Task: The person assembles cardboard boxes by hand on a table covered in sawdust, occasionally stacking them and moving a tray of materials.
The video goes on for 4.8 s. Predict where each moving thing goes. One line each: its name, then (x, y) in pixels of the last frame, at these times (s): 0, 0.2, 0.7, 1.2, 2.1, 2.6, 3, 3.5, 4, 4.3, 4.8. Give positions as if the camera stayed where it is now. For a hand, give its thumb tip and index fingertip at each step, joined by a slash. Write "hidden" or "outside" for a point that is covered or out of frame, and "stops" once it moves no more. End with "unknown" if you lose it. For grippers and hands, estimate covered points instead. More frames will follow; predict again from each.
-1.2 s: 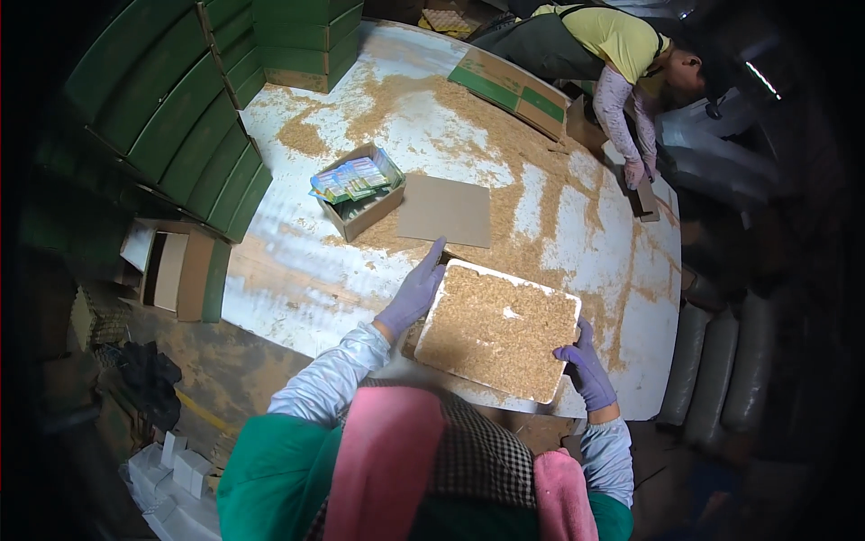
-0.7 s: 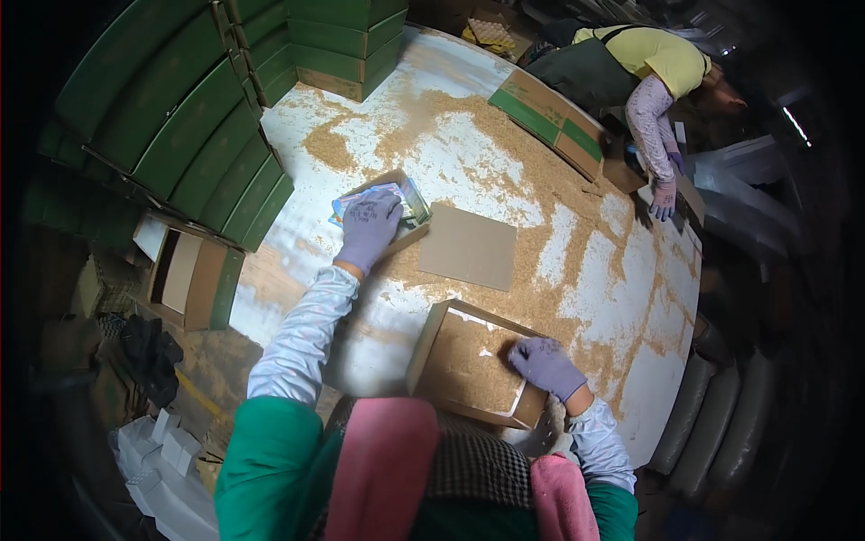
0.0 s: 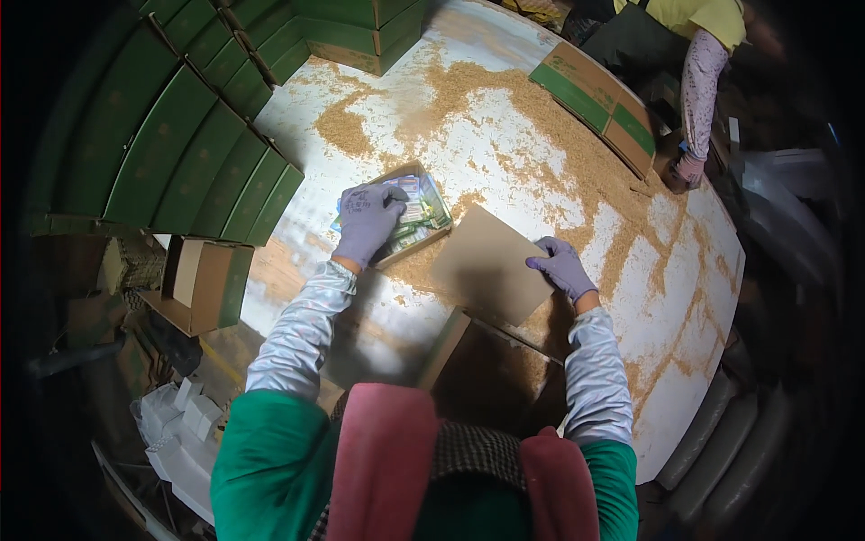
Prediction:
open brown and green cardboard box: (493, 376) (493, 376) (493, 376) (494, 401) (492, 361) (267, 340) (157, 277) (156, 277) (156, 277) (156, 277) hidden
flat brown cardboard sheet: (492, 264) (587, 264) (648, 394) (514, 397) (475, 368) (271, 372) (154, 282) (145, 270) (145, 270) (145, 270) hidden
small cardboard box of colorful packets: (400, 216) (400, 216) (400, 216) (400, 216) (400, 216) (400, 216) (400, 216) (400, 216) (414, 254) (463, 387) (453, 446)
left hand: (406, 209)/(404, 204) (441, 249)/(440, 231) (422, 230)/(417, 225) (454, 372)/(465, 355) (462, 368)/(444, 312) (139, 296)/(140, 287) (167, 286)/(172, 271) (160, 297)/(175, 287) (315, 248)/(315, 226) (347, 127)/(332, 118) (518, 271)/(536, 256)
right hand: (530, 267)/(539, 253) (602, 319)/(606, 305) (612, 441)/(620, 433) (525, 426)/(517, 416) (529, 384)/(557, 363) (331, 370)/(336, 339) (190, 286)/(227, 248) (274, 260)/(314, 239) (422, 294)/(425, 282) (468, 431)/(469, 414) (431, 478)/(440, 467)

